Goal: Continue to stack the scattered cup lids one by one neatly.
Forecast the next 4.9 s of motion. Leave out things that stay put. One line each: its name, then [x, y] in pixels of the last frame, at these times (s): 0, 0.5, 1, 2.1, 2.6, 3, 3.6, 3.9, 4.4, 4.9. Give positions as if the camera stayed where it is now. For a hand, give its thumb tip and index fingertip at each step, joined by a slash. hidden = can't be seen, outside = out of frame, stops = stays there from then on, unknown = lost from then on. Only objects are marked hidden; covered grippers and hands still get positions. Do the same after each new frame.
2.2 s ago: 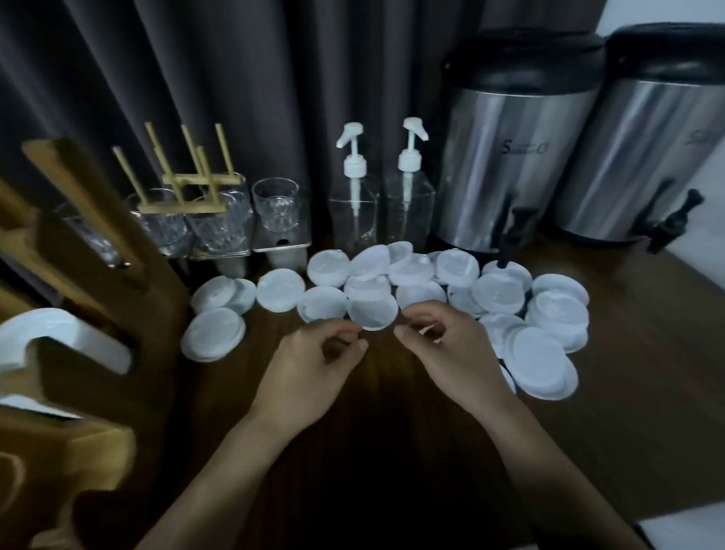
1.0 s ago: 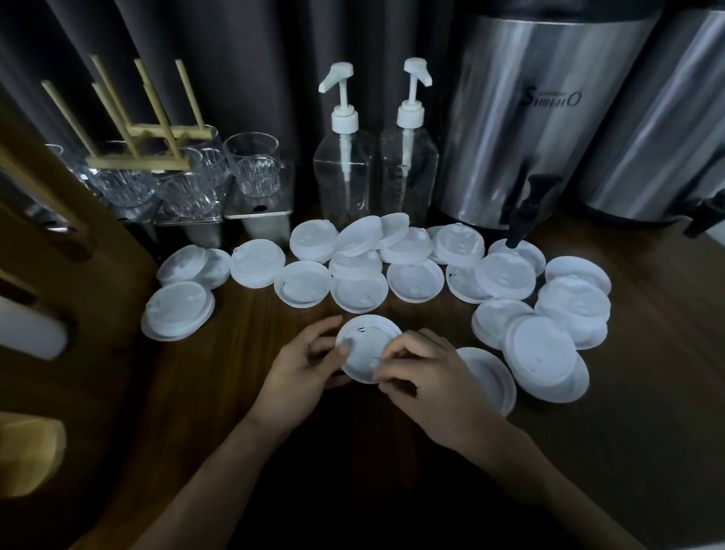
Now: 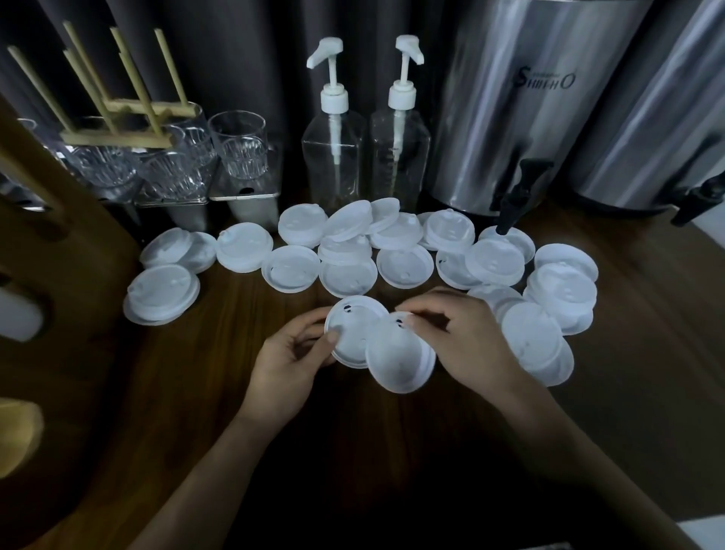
white plastic cup lid: [400, 353] [365, 333] [345, 341] [449, 335] [454, 325] [406, 320] hidden hidden hidden hidden
white plastic cup lid: [530, 335] [530, 335] [530, 335] [511, 325] [506, 317] [438, 322] [406, 332] [407, 333] [412, 339] [407, 351]
left hand: [335, 335]/[338, 310] [326, 333]/[344, 315] [333, 338]/[342, 315] [384, 327]/[399, 310] [386, 323]/[400, 305] [374, 316]/[382, 296] [368, 316]/[384, 301] [369, 324]/[389, 304] [375, 319]/[392, 308] [369, 321]/[394, 315]
right hand: [409, 320]/[398, 313] [371, 309]/[367, 299] [363, 321]/[359, 314] [483, 347]/[510, 299] [465, 339]/[506, 286] [422, 357]/[461, 339] [400, 372]/[416, 330] [398, 374]/[420, 315] [397, 380]/[425, 301] [400, 392]/[416, 308]

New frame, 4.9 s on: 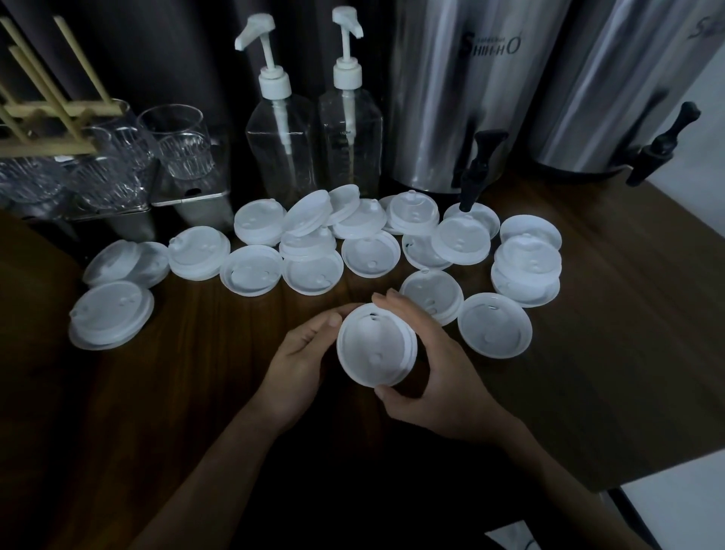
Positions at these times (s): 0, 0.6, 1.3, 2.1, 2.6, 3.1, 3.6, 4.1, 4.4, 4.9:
white plastic cup lid: [376, 345] [364, 315] [360, 311] [340, 311] hidden hidden hidden hidden hidden hidden
white plastic cup lid: [432, 296] [432, 296] [425, 263] [384, 312] [367, 313] [362, 316] [363, 323] [380, 328] [387, 330] [389, 332]
white plastic cup lid: [495, 324] [495, 324] [495, 324] [495, 324] [495, 324] [495, 324] [495, 324] [495, 324] [495, 327] [480, 322]
left hand: [337, 317]/[363, 308] [324, 311]/[341, 288] [323, 308]/[331, 285] [324, 310]/[331, 281] [325, 317]/[339, 288] [327, 314]/[342, 290] [328, 307]/[347, 290] [344, 322]/[357, 293] stops
right hand: [375, 386]/[382, 298] [437, 329]/[446, 291] [435, 299]/[446, 284] [379, 318]/[398, 290] [363, 315]/[391, 289] [363, 310]/[370, 286] [380, 305]/[381, 293] [425, 316]/[434, 292] [463, 334]/[484, 315] [443, 347]/[473, 309]

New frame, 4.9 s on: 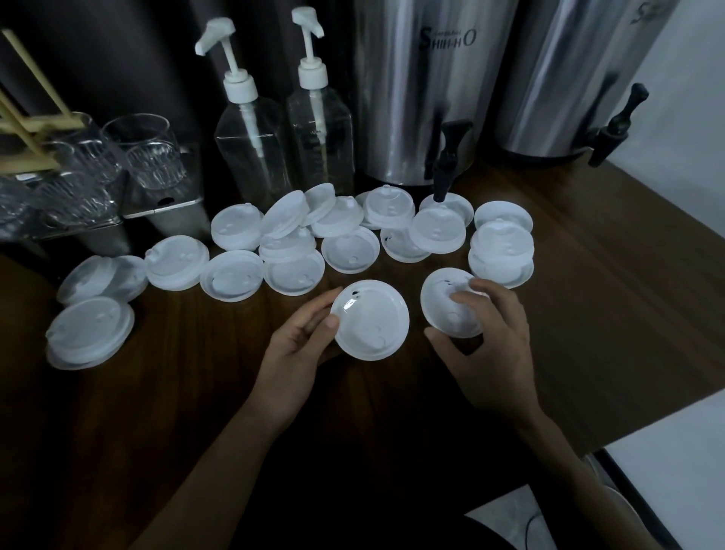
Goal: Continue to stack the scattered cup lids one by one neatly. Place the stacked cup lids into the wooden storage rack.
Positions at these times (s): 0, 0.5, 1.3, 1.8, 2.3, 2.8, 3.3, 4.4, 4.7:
white plastic cup lid: [454, 302] [370, 314] [354, 315] [358, 315] [363, 322] [320, 333] outside hidden hidden
left hand: [333, 320]/[343, 291] [332, 316]/[341, 290] [325, 311]/[338, 290] [325, 315]/[335, 291] [327, 318]/[336, 295] [281, 319]/[297, 293] [102, 346]/[117, 299] outside outside
right hand: [427, 334]/[453, 295] [366, 354]/[377, 312] [349, 355]/[362, 330] [353, 347]/[374, 341] [374, 301]/[388, 263] [339, 297]/[335, 284] [189, 296]/[188, 271] outside outside

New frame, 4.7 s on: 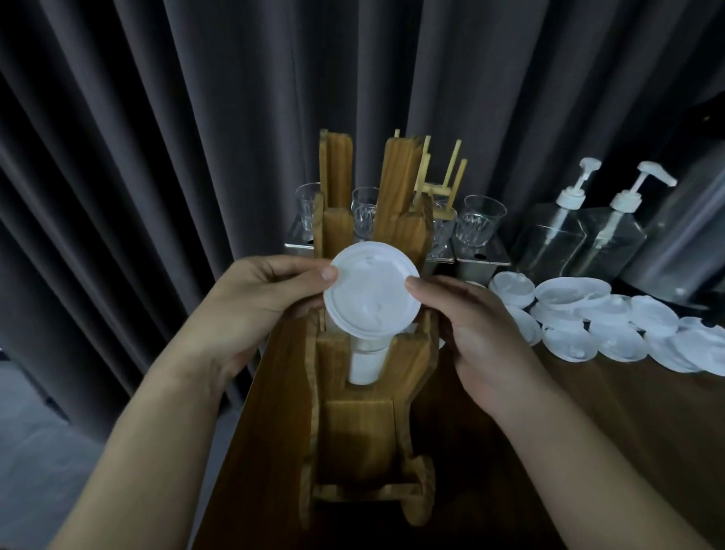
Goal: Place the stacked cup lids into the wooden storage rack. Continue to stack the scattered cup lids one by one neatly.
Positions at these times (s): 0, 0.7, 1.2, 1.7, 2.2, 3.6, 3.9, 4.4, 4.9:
left hand: [332, 272]/[340, 271] [335, 292]/[341, 295] [335, 291]/[341, 295] [338, 283]/[345, 297] [337, 280]/[344, 299] [388, 242]/[396, 245] [551, 291]/[560, 261] [608, 370]/[596, 353] outside/[723, 386]
right hand: [405, 282]/[397, 286] [401, 285]/[396, 296] [403, 283]/[403, 297] [405, 280]/[404, 298] [404, 274]/[412, 304] [452, 263]/[445, 257] [561, 272]/[553, 261] [648, 362]/[646, 356] outside

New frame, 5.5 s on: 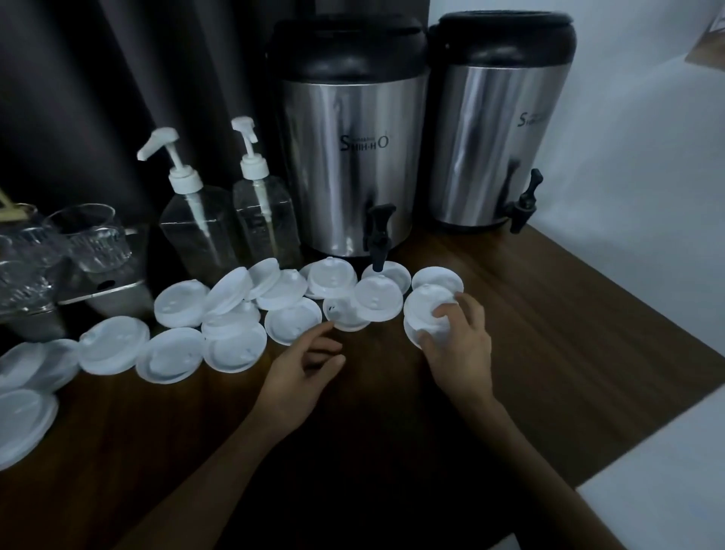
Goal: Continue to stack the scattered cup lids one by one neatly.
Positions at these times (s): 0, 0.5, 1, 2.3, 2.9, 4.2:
white plastic cup lid: [429, 307] [410, 305] [380, 309] [343, 352] [338, 357] hidden
white plastic cup lid: [420, 335] [420, 335] [420, 335] [415, 327] [370, 322] [346, 369]
left hand: [340, 358]/[335, 322] [336, 365]/[339, 338] [324, 356]/[326, 333] [318, 352]/[312, 333] [304, 344]/[308, 339] [311, 350]/[327, 346]
right hand: [418, 337]/[433, 316] [406, 333]/[420, 302] [365, 330]/[386, 310] [409, 362]/[420, 336] [381, 358]/[385, 343] [341, 409]/[342, 356]

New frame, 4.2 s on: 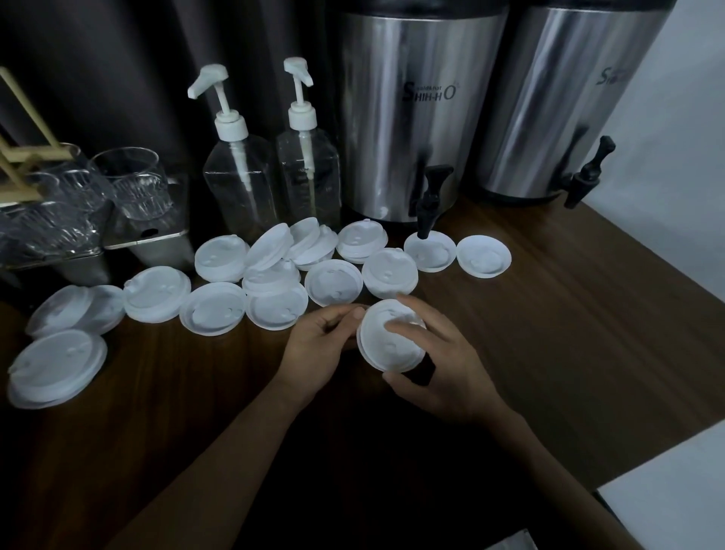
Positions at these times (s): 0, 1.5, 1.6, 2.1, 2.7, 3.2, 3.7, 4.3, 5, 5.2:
white plastic cup lid: [392, 335] [355, 314] [352, 308] [351, 309] [352, 306] hidden hidden hidden hidden hidden
white plastic cup lid: [390, 272] [390, 272] [388, 271] [384, 272] [413, 271] [366, 309] [353, 306] [358, 311] [359, 321] [360, 317]
left hand: [357, 313]/[372, 310] [321, 302]/[336, 289] [318, 300]/[331, 287] [318, 300]/[329, 286] [322, 302]/[327, 288] [324, 308]/[329, 287] [321, 303]/[330, 289] [328, 309]/[334, 293] [328, 310]/[345, 295] [329, 309]/[340, 296]
right hand: [386, 373]/[389, 321] [399, 304]/[411, 271] [385, 302]/[402, 265] [394, 297]/[398, 272] [410, 278]/[438, 253] [375, 300]/[400, 301] [364, 300]/[378, 325] [369, 303]/[381, 283] [368, 313]/[382, 286] [373, 310]/[383, 290]

